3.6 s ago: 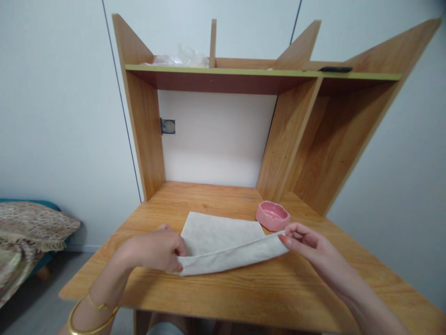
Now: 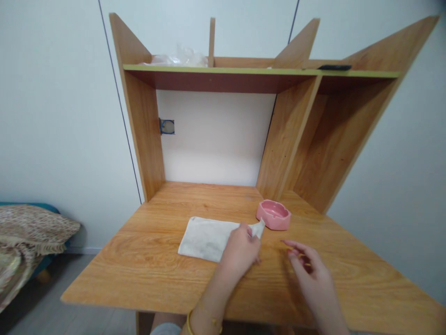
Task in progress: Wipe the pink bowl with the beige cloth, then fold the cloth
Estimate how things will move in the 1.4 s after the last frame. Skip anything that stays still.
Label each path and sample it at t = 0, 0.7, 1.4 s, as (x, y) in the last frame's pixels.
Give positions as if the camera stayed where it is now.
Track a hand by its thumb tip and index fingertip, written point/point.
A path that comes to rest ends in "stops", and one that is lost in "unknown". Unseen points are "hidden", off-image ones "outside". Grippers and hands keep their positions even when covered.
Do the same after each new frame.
beige cloth: (216, 239) (205, 239) (220, 241)
left hand: (254, 239)/(255, 239) (179, 247)/(175, 248) (198, 256)/(204, 255)
right hand: (289, 253)/(285, 245) (266, 267)/(258, 262) (244, 258)/(242, 256)

